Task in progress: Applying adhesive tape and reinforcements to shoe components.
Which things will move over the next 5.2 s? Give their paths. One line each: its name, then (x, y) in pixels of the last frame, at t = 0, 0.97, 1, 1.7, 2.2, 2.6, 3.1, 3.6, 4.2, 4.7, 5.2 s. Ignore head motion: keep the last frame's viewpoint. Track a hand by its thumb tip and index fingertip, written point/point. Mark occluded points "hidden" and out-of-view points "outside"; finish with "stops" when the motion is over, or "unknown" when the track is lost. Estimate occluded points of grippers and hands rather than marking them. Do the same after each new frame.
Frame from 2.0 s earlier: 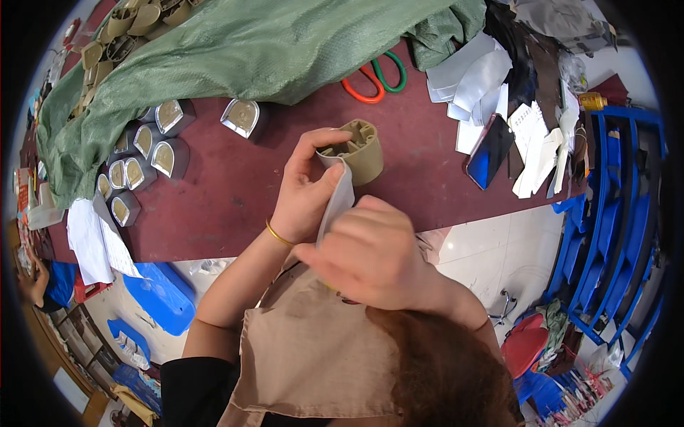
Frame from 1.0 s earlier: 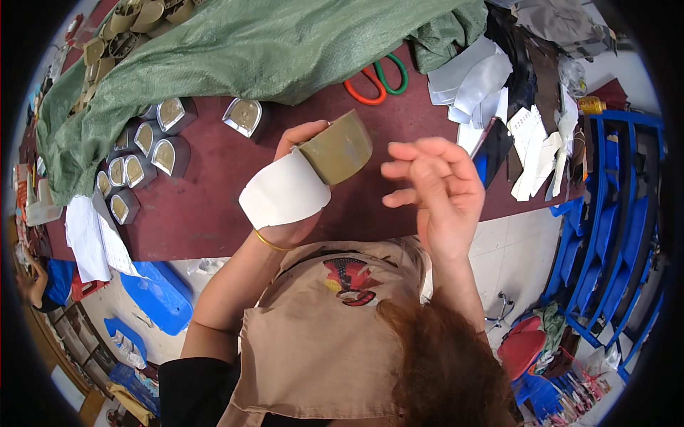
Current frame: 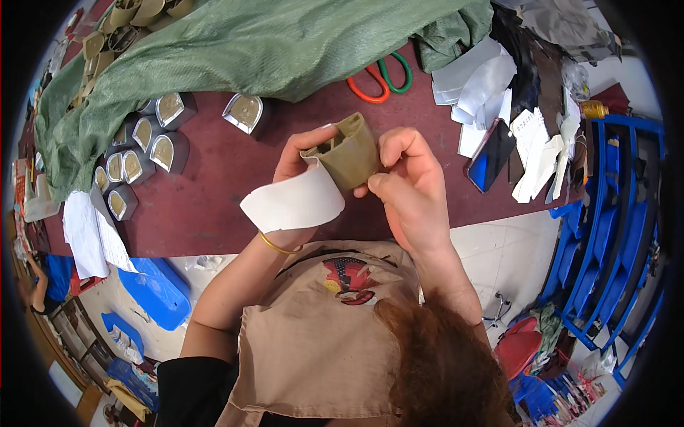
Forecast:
olive plastic heel block: (345, 153) (320, 143) (320, 144) (335, 179) (339, 176) (370, 186) (372, 191) (366, 191) (324, 162) (321, 164) (327, 165)
silver wrapping strip: (294, 202) (348, 181) (350, 183) (361, 204) (347, 197) (370, 191) (372, 196) (368, 193) (325, 164) (324, 167) (330, 166)
red and green handled scissors: (377, 75) (377, 75) (377, 75) (377, 75) (377, 75) (377, 75) (377, 75) (377, 75) (384, 97) (394, 192) (388, 185)
left hand: (319, 167)/(331, 130) (345, 182)/(303, 100) (341, 181)/(295, 97) (306, 207)/(349, 149) (229, 147)/(370, 123) (368, 224)/(370, 135) (364, 228)/(367, 151) (357, 223)/(369, 159) (318, 185)/(321, 155) (310, 185)/(317, 162) (317, 184)/(326, 157)
right hand: (368, 173)/(385, 160) (366, 201)/(373, 175) (373, 201)/(379, 181) (398, 184)/(403, 176) (389, 167)/(385, 158) (374, 206)/(378, 194) (369, 217)/(379, 204) (368, 201)/(391, 173) (402, 112)/(407, 88) (396, 232)/(397, 169) (397, 213)/(392, 163)

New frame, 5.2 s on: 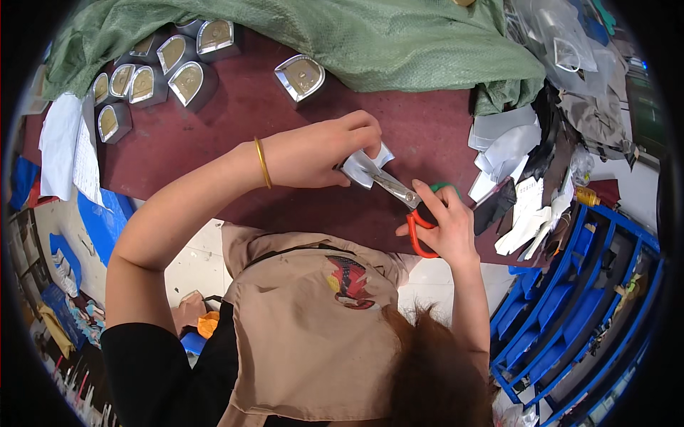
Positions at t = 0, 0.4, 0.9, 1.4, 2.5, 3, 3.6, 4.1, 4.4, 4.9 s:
olive plastic heel block: (363, 163) (365, 167) (365, 164) (365, 163) (367, 161) (367, 164) (380, 162) (409, 182) (443, 157) (420, 149)
silver wrapping strip: (366, 165) (366, 170) (366, 167) (366, 167) (370, 163) (370, 166) (381, 161) (413, 183) (444, 168) (418, 174)
red and green handled scissors: (417, 205) (418, 205) (414, 201) (416, 196) (416, 200) (409, 203) (461, 140) stops
left hand: (343, 178)/(367, 156) (341, 178)/(370, 159) (343, 178)/(369, 158) (342, 178)/(370, 157) (349, 179)/(406, 136) (348, 185)/(406, 127) (359, 181)/(403, 127) (379, 195)/(433, 158) (411, 173)/(413, 158) (420, 170)/(414, 115)
right hand: (402, 230)/(416, 183) (403, 238)/(408, 180) (396, 239)/(407, 168) (402, 228)/(412, 166) (399, 226)/(413, 175) (389, 221)/(405, 177) (376, 185)/(392, 181) (403, 188)/(428, 128) (433, 177)/(460, 124) (433, 181)/(454, 120)

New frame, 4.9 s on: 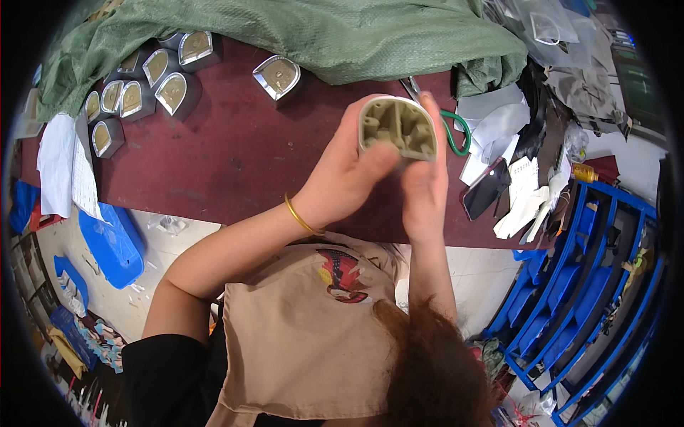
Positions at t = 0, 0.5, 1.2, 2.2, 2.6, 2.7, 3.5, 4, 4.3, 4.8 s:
olive plastic heel block: (398, 130) (408, 162) (387, 187) (391, 174) (396, 156) (387, 160) (390, 143) (393, 155) (389, 162) (378, 158)
silver wrapping strip: (398, 156) (376, 169) (367, 207) (391, 173) (397, 156) (387, 160) (386, 161) (393, 160) (390, 165) (378, 160)
left hand: (397, 149)/(390, 99) (412, 192)/(403, 117) (371, 158)/(402, 166) (388, 155)/(400, 138) (378, 141)/(397, 120) (372, 132)/(389, 121) (377, 138)/(387, 113) (388, 154)/(395, 119) (391, 160)/(398, 123) (375, 148)/(372, 116)
right hand: (411, 159)/(432, 100) (457, 156)/(408, 108) (370, 246)/(391, 132) (369, 206)/(407, 136) (368, 193)/(406, 126) (364, 190)/(403, 125) (412, 151)/(405, 118) (413, 147)/(402, 121) (422, 143)/(407, 136) (382, 164)/(380, 125)

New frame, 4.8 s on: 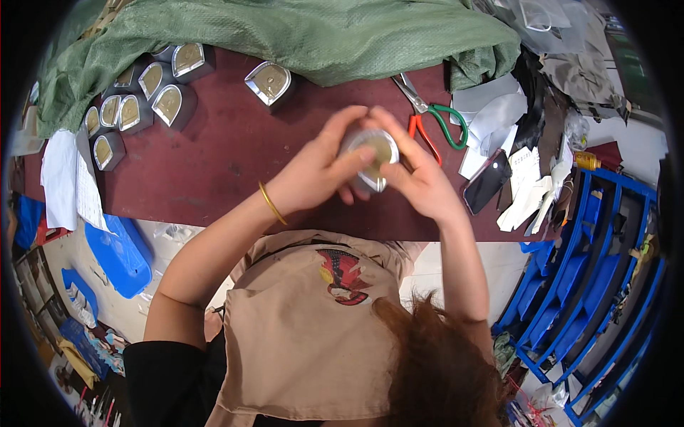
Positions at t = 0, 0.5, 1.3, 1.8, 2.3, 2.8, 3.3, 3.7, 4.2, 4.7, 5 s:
olive plastic heel block: (370, 158) (348, 144) (348, 151) (346, 166) (248, 118) stops
silver wrapping strip: (370, 160) (351, 148) (348, 153) (347, 168) (250, 120) stops
silver-wrapped heel block: (269, 84) (269, 84) (269, 84) (268, 83) (210, 91) stops
silver wrapping strip: (496, 120) (496, 120) (496, 120) (496, 120) (496, 120) (505, 110) (507, 131) (596, 207) (408, 140) (601, 222) (508, 196)
left hand: (369, 148)/(366, 115) (335, 129)/(343, 119) (345, 170)/(342, 122) (277, 103)/(259, 68) (209, 105)/(195, 79) (317, 136)/(327, 110) (493, 133)/(500, 121) (511, 144)/(518, 104) (430, 118)/(433, 130) outside outside
right hand: (377, 164)/(374, 125) (341, 165)/(362, 121) (365, 172)/(356, 128) (338, 186)/(356, 139) (268, 148)/(279, 90) (479, 109)/(485, 116) (496, 120)/(495, 124) (608, 204)/(605, 183) (430, 110)/(430, 92) (600, 247)/(603, 231) (567, 215)/(557, 207)

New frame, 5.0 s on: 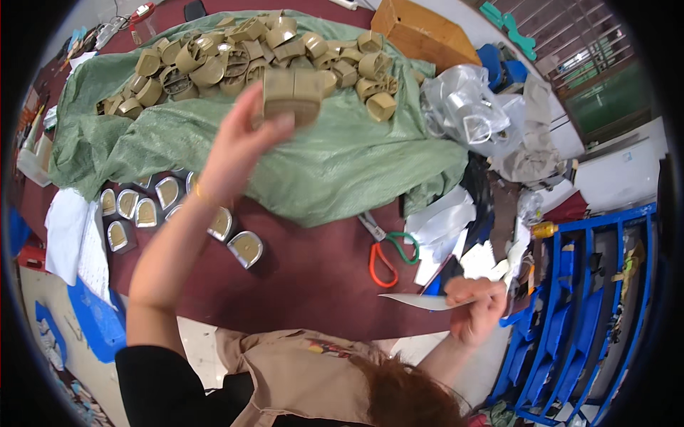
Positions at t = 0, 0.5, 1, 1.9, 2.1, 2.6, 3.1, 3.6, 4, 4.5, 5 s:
silver wrapping strip: (430, 301) (366, 311) (364, 301) (351, 316) (345, 318) (340, 322) (345, 300) (348, 296) (351, 294) (359, 286) (361, 287)
olive plastic heel block: (291, 97) (347, 267) (343, 271) (339, 294) (332, 286) (333, 297) (338, 281) (337, 287) (351, 294) (363, 272) (364, 289)
left hand: (287, 122)/(281, 85) (328, 253)/(336, 226) (299, 267)/(334, 234) (295, 279)/(343, 251) (316, 279)/(340, 251) (299, 311)/(347, 269) (343, 324)/(337, 234) (328, 305)/(337, 238) (337, 312)/(348, 265) (335, 290)/(339, 243) (364, 299)/(350, 243)
right hand: (483, 301)/(478, 295) (367, 302)/(370, 295) (360, 289)/(362, 283) (359, 308)/(367, 296) (347, 318)/(359, 305) (356, 312)/(362, 295) (346, 306)/(353, 295) (369, 290)/(357, 283) (347, 308)/(359, 300) (368, 280)/(375, 230) (400, 283)/(365, 236)

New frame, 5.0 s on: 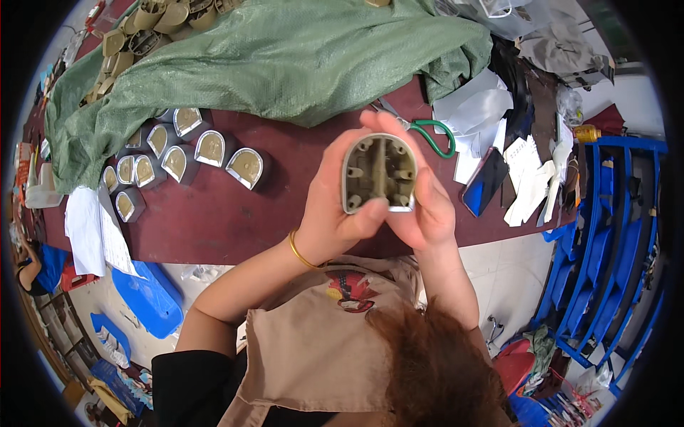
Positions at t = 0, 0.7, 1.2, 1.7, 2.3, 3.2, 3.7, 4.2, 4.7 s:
silver wrapping strip: (379, 176) (359, 223) (370, 179) (385, 175) (367, 170) (371, 183) (361, 162) (347, 172) (351, 172)
olive plastic heel block: (379, 174) (369, 201) (370, 178) (375, 170) (367, 168) (370, 181) (360, 160) (346, 169) (350, 170)
left hand: (389, 197)/(362, 125) (357, 192)/(386, 171) (342, 147)/(376, 133) (348, 160)/(345, 123) (352, 158)/(364, 130) (378, 185)/(377, 142) (360, 167)/(362, 137) (352, 178)/(346, 144) (354, 161)/(349, 151)
right hand: (434, 169)/(382, 116) (368, 275)/(364, 144) (356, 213)/(388, 134) (373, 194)/(394, 133) (381, 171)/(381, 132) (406, 152)/(390, 146) (383, 163)/(381, 138) (362, 157)/(362, 149) (349, 190)/(361, 148)

